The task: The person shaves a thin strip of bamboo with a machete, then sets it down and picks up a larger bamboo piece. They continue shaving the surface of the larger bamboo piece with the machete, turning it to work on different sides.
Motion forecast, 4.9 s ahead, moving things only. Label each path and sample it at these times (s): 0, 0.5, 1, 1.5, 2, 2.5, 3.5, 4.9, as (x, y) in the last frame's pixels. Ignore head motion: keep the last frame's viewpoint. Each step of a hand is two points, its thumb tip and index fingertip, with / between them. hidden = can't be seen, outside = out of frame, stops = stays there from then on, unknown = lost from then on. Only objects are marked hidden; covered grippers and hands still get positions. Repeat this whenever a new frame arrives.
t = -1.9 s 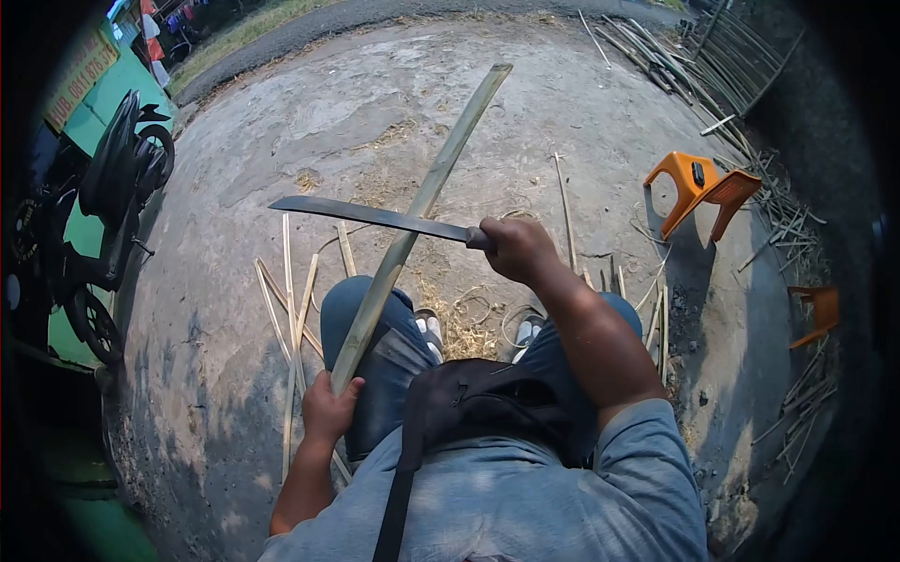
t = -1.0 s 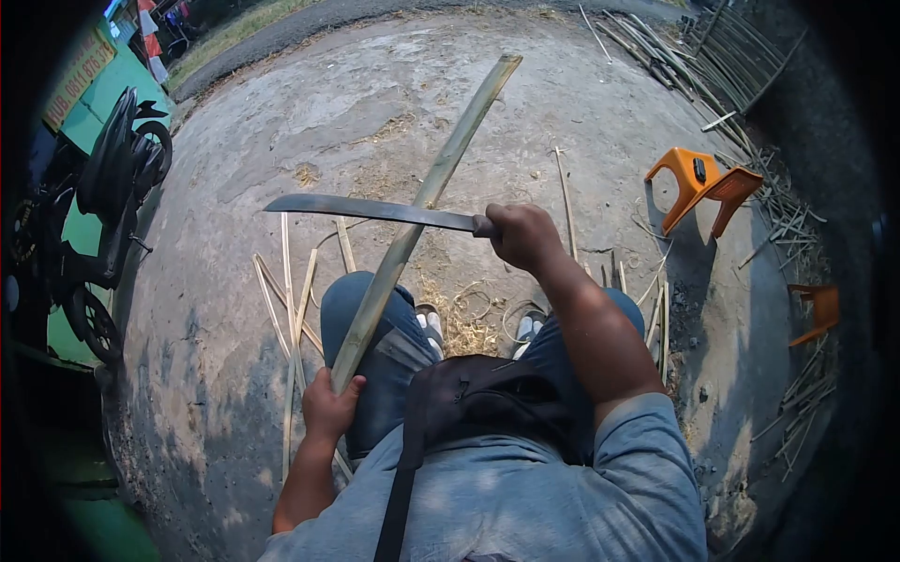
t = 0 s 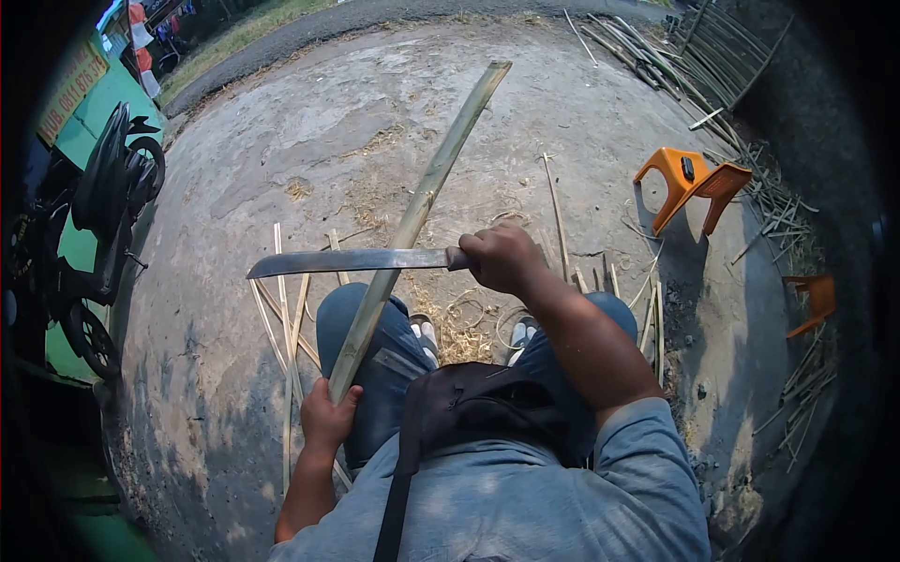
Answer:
machete: (371, 259) (408, 193) (417, 169) (376, 280) (386, 225) (409, 191) (376, 289) (371, 291)
right hand: (467, 256)/(473, 253) (491, 224)/(496, 223) (496, 206)/(503, 210) (459, 259)/(471, 257) (478, 243)/(484, 243) (486, 220)/(495, 221) (460, 262)/(466, 259) (456, 264)/(464, 259)

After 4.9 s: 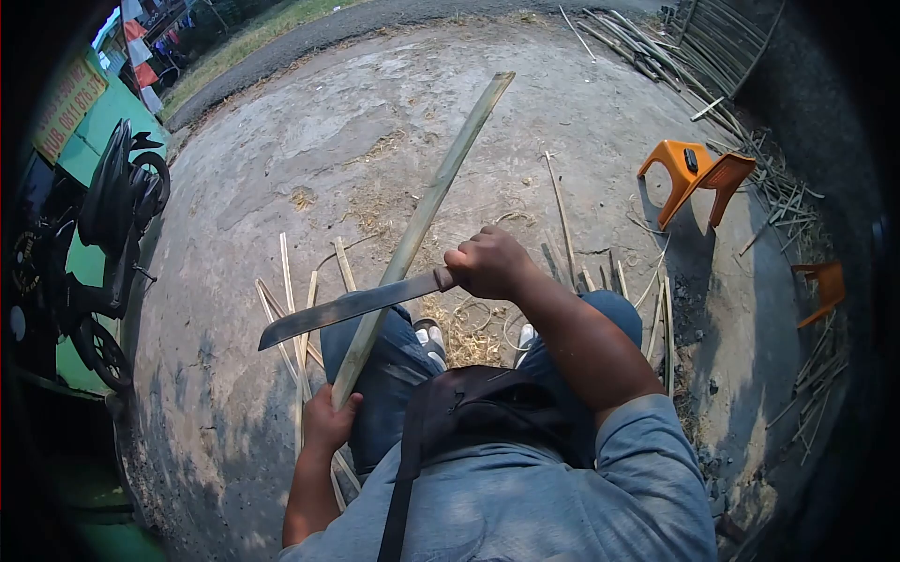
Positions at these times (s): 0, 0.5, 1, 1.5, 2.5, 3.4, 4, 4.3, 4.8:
machete: (373, 299) (390, 221) (414, 183) (373, 285) (408, 200) (370, 304) (370, 302) (392, 221) (376, 284)
right hand: (456, 269)/(464, 263) (478, 243)/(484, 239) (483, 231)/(489, 228) (464, 261)/(476, 259) (482, 239)/(485, 234) (461, 282)/(464, 276) (458, 288)/(465, 281) (482, 248)/(482, 242) (467, 276)/(468, 271)

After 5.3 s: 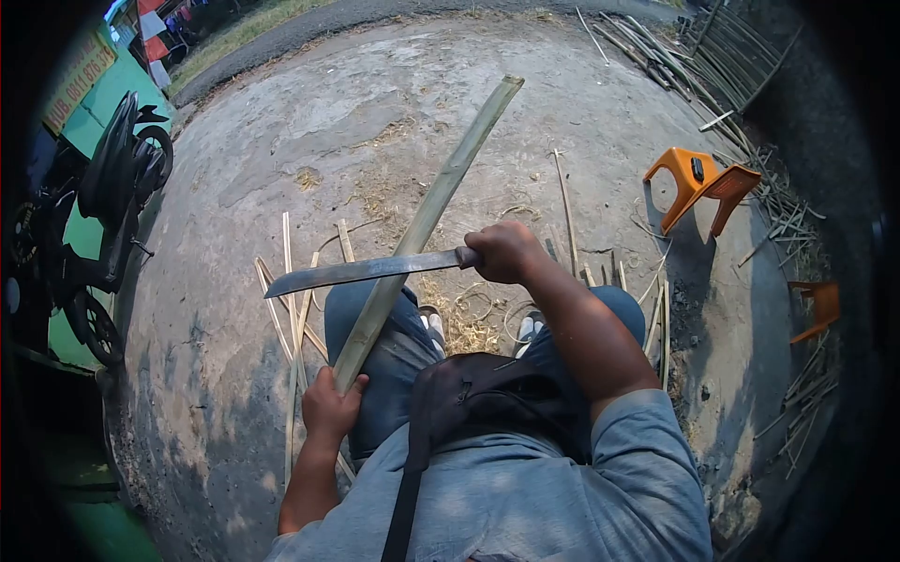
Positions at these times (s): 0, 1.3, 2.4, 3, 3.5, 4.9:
machete: (384, 267) (388, 247) (378, 283) (377, 301) (388, 235) (400, 219)
right hand: (477, 259)/(479, 253) (476, 255)/(477, 251) (466, 265)/(470, 264) (462, 276)/(464, 274) (482, 251)/(482, 248) (492, 243)/(490, 239)

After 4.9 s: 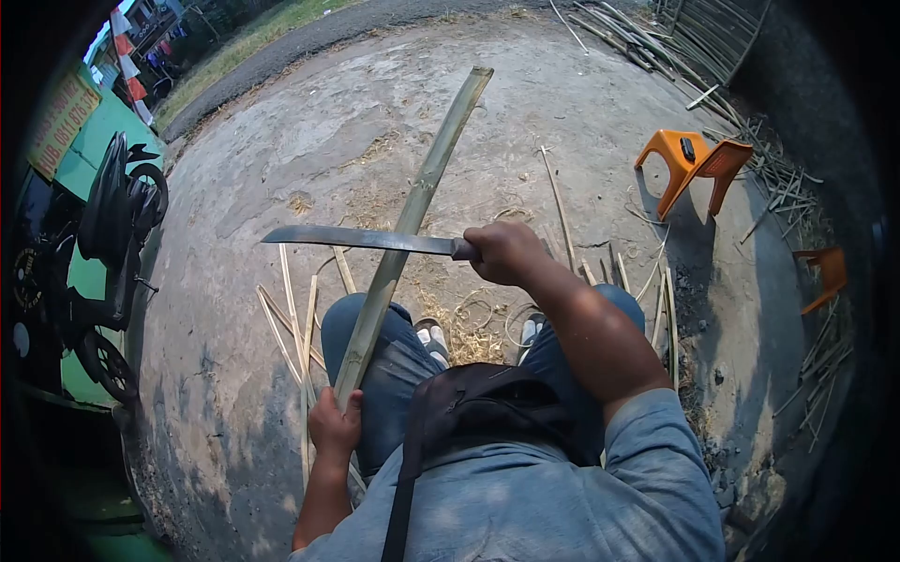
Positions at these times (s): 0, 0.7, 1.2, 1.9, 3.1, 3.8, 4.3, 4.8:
machete: (381, 240) (402, 198) (421, 175) (425, 160) (376, 307) (374, 291) (397, 192) (384, 233)
right hand: (475, 254)/(474, 250) (487, 232)/(487, 230) (499, 219)/(494, 218) (494, 214)/(493, 215) (462, 276)/(461, 274) (468, 270)/(466, 268) (480, 235)/(480, 232) (478, 242)/(477, 241)

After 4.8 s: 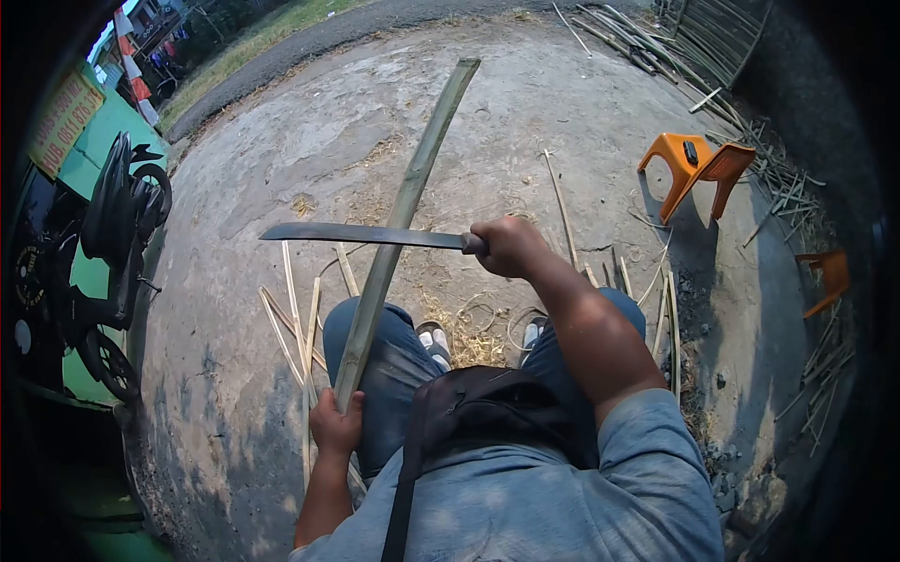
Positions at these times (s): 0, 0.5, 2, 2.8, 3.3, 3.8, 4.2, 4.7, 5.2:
machete: (387, 236) (370, 305) (373, 268) (380, 246) (375, 240) (371, 286) (380, 222) (413, 186) (385, 256)
left hand: (363, 393)/(340, 403) (363, 392)/(339, 403) (361, 391)/(340, 402) (361, 391)/(340, 403) (359, 391)/(341, 402) (360, 391)/(340, 401) (361, 390)/(343, 402) (361, 392)/(340, 402) (350, 432)/(341, 433)
right hand: (481, 246)/(479, 245) (462, 287)/(458, 282) (469, 265)/(468, 261) (474, 258)/(473, 254) (470, 255)/(468, 252) (464, 271)/(464, 266) (471, 254)/(472, 251) (494, 226)/(492, 224) (485, 249)/(489, 244)

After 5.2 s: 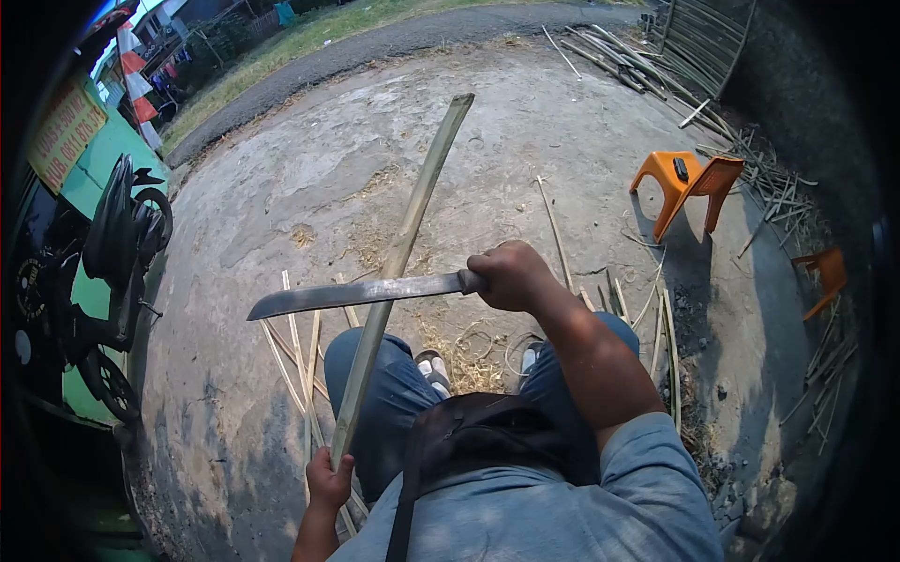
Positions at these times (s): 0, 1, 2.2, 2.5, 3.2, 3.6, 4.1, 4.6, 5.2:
machete: (382, 289) (386, 292) (397, 233) (391, 239) (394, 234) (400, 220) (381, 293) (407, 238) (408, 237)
wide green bamboo slat: (394, 267) (407, 297) (404, 295) (403, 293) (398, 284) (397, 288) (397, 290) (402, 294) (406, 294)
left hand: (352, 457)/(343, 459) (350, 471)/(339, 475) (348, 470)/(336, 474) (350, 471)/(337, 474) (350, 470)/(342, 473) (349, 468)/(341, 470) (360, 474)/(339, 468) (349, 473)/(337, 466) (343, 474)/(334, 464)
right hand: (478, 280)/(482, 275) (480, 289)/(479, 285) (484, 262)/(484, 262) (480, 276)/(479, 272) (480, 269)/(484, 268) (487, 253)/(487, 253) (472, 290)/(477, 284) (491, 272)/(489, 268) (491, 271)/(487, 266)

